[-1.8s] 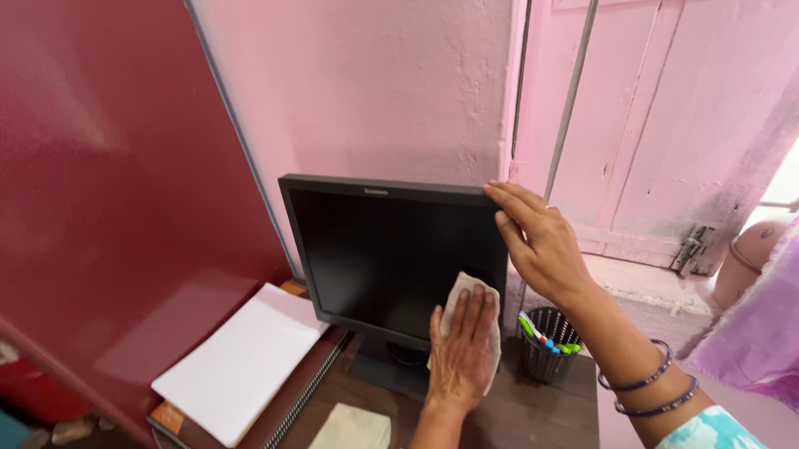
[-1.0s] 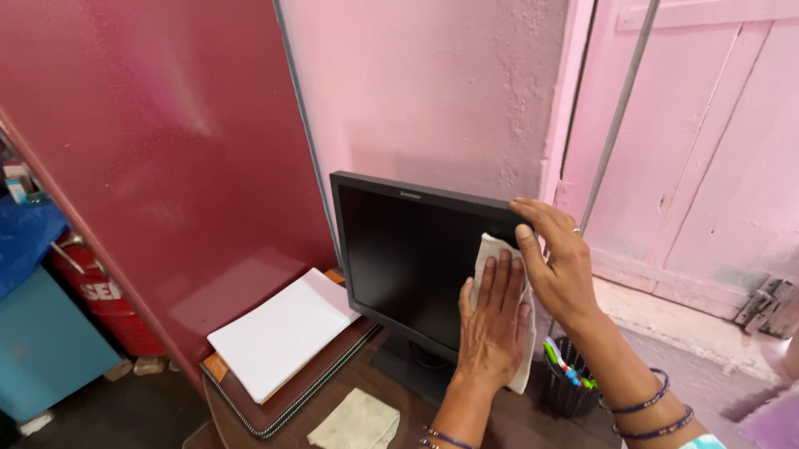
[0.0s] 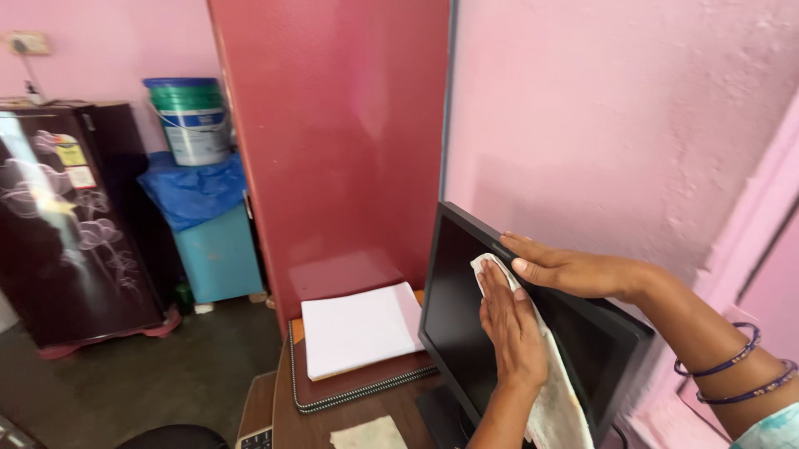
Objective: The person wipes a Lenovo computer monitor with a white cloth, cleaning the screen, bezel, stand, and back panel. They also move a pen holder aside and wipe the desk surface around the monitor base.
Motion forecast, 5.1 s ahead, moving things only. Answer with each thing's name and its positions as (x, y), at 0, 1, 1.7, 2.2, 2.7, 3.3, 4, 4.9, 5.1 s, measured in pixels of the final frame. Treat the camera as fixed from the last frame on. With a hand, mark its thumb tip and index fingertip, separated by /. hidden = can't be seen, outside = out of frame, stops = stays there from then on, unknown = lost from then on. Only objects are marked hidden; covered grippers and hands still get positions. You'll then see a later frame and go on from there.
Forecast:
white cleaning cloth: (544, 355) (468, 320) (486, 305) (564, 349) (544, 427) (517, 445) (514, 422) (488, 289) (472, 272)
left hand: (516, 290)/(487, 263) (438, 269)/(426, 257) (449, 239)/(440, 231) (530, 278)/(498, 252) (504, 349)/(476, 327) (481, 374)/(457, 350) (481, 351)/(459, 329) (517, 316)/(476, 272) (502, 297)/(460, 257)
right hand: (521, 263)/(505, 238) (457, 235)/(452, 214) (480, 220)/(473, 226) (564, 255)/(528, 262) (594, 293)/(583, 276) (589, 340)/(628, 312) (580, 353)/(627, 325) (492, 358)/(503, 312) (464, 342)/(477, 299)

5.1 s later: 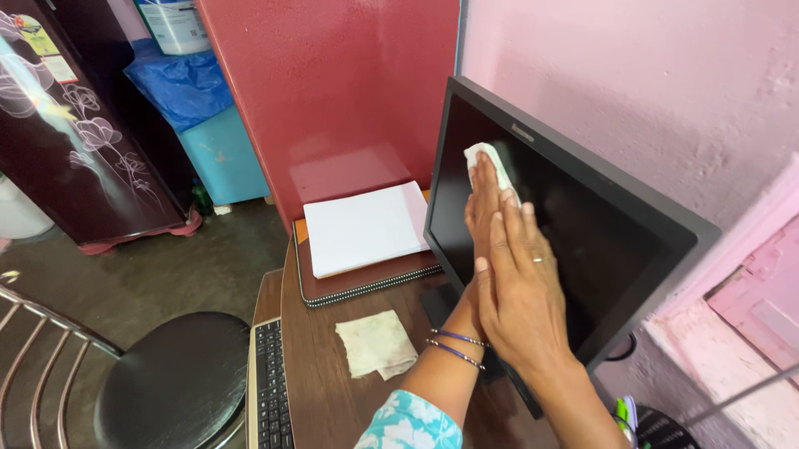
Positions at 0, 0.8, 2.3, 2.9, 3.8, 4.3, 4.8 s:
white cleaning cloth: (497, 177) (446, 249) (644, 315) (620, 333) (612, 349) (553, 408) (553, 411)
left hand: (533, 207)/(482, 159) (464, 260)/(471, 258) (639, 259)/(729, 220) (637, 256)/(722, 226) (628, 260)/(708, 228) (619, 258)/(711, 231) (621, 260)/(710, 235)
right hand: (484, 260)/(501, 209) (456, 283)/(465, 251) (646, 310)/(733, 270) (595, 324)/(695, 308) (564, 329)/(676, 319) (518, 392)/(619, 388) (534, 398)/(627, 382)

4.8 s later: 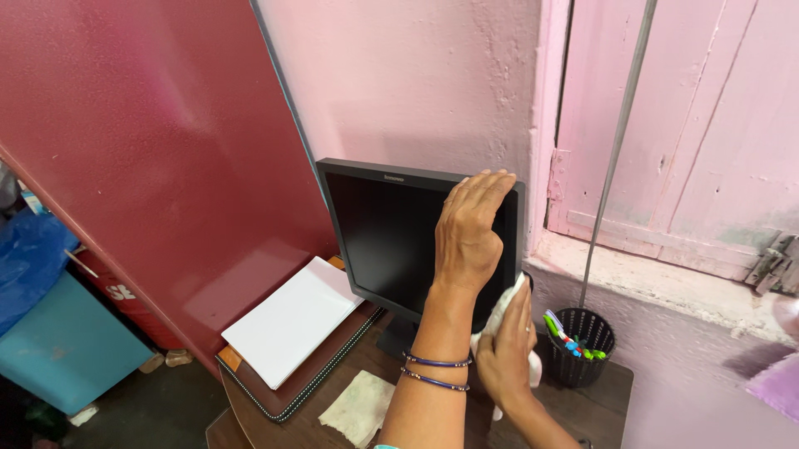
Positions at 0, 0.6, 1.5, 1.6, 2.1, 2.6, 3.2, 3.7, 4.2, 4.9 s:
white cleaning cloth: (503, 327) (496, 349) (469, 400) (460, 387) (426, 388) (373, 391) (414, 376) (350, 288) (323, 226) (355, 228)
left hand: (481, 209)/(508, 175) (475, 216)/(506, 168) (456, 364)/(459, 357) (447, 364)/(450, 361) (404, 348)/(412, 352) (352, 360)/(367, 361) (387, 344)/(406, 349) (356, 277)/(371, 278) (341, 237)/(346, 226) (362, 229)/(364, 213)
right hand: (490, 329)/(526, 280) (502, 348)/(525, 296) (473, 354)/(473, 339) (461, 339)/(461, 344) (427, 343)/(423, 349) (402, 355)/(399, 364) (447, 329)/(451, 334) (391, 248)/(390, 215) (396, 223)/(382, 171) (400, 222)/(383, 175)

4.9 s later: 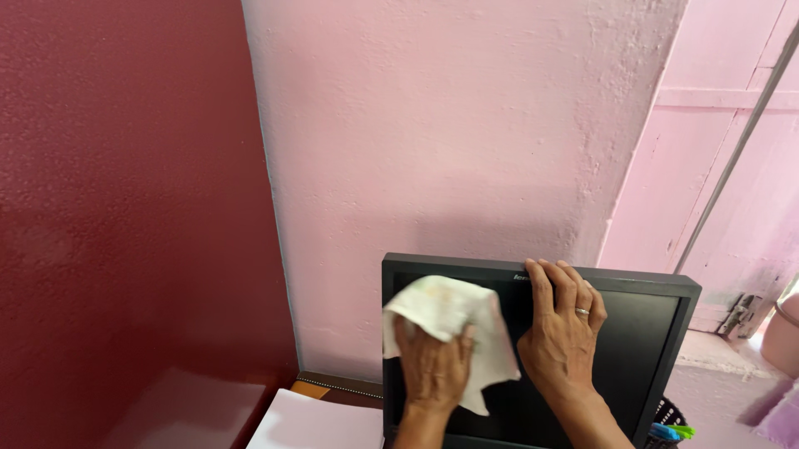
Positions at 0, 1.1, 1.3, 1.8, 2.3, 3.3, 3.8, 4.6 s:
white cleaning cloth: (452, 331) (427, 325) (425, 325) (442, 309) (457, 279) (594, 256) (636, 237) (553, 320)
left hand: (470, 330)/(459, 308) (455, 319)/(412, 296) (455, 319)/(409, 296) (480, 306)/(455, 287) (486, 290)/(483, 255) (675, 287)/(646, 219) (700, 279)/(678, 191) (471, 244)/(449, 265)
right hand: (547, 316)/(532, 263) (545, 310)/(530, 264) (546, 308)/(530, 264) (548, 309)/(532, 261) (549, 317)/(532, 264) (749, 247)/(696, 257) (786, 240)/(721, 238) (576, 256)/(578, 239)

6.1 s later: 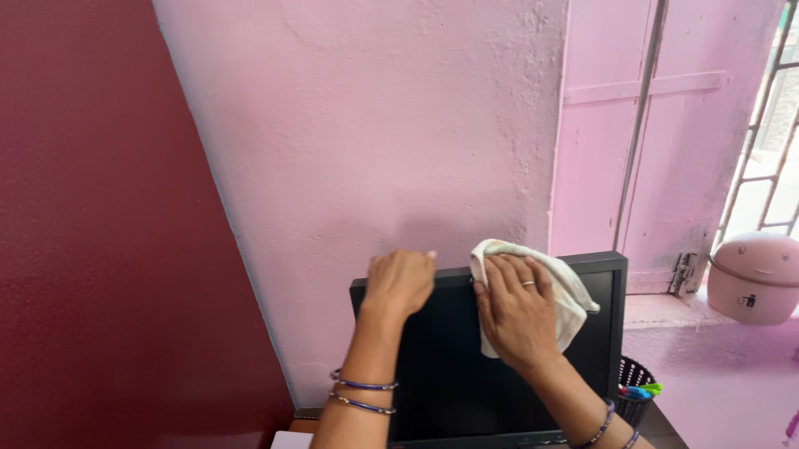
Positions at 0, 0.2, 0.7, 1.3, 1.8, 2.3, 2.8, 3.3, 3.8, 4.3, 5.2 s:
white cleaning cloth: (534, 289) (568, 287) (597, 276) (596, 292) (584, 368) (547, 414) (506, 350) (533, 299) (549, 348) (536, 296) (377, 323)
left hand: (434, 251)/(422, 279) (512, 247)/(491, 277) (509, 243)/(497, 274) (509, 240)/(493, 273) (516, 247)/(509, 230) (541, 379)/(526, 353) (514, 351)/(500, 352) (568, 332)/(558, 296) (568, 368)/(581, 350) (559, 318)/(564, 298) (400, 333)/(384, 315)
right hand: (478, 284)/(485, 257) (517, 277)/(525, 251) (544, 260)/(555, 243) (601, 253)/(604, 241) (601, 351)/(603, 336) (561, 354)/(544, 361) (600, 330)/(604, 316) (601, 319)/(579, 309) (616, 326)/(583, 315) (592, 319)/(599, 295) (496, 365)/(515, 324)

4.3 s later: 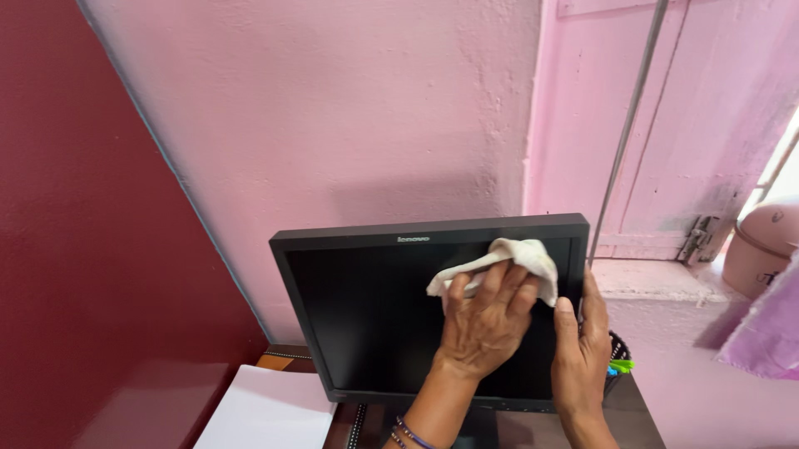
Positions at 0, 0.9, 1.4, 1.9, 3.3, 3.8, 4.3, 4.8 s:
white cleaning cloth: (499, 268) (315, 290) (352, 385) (382, 397) (483, 340) (482, 355) (488, 351) (490, 277)
left hand: (526, 297)/(532, 274) (343, 300)/(320, 282) (369, 386)/(351, 374) (409, 399)/(397, 383) (498, 364)/(514, 327) (490, 372)/(524, 348) (497, 374)/(525, 341) (516, 310)/(522, 264)
right hand: (565, 302)/(583, 270) (447, 344)/(471, 300) (486, 414)/(491, 378) (552, 399)/(558, 370) (573, 348)/(575, 318) (579, 346)/(581, 318) (581, 348)/(582, 320) (541, 310)/(567, 263)

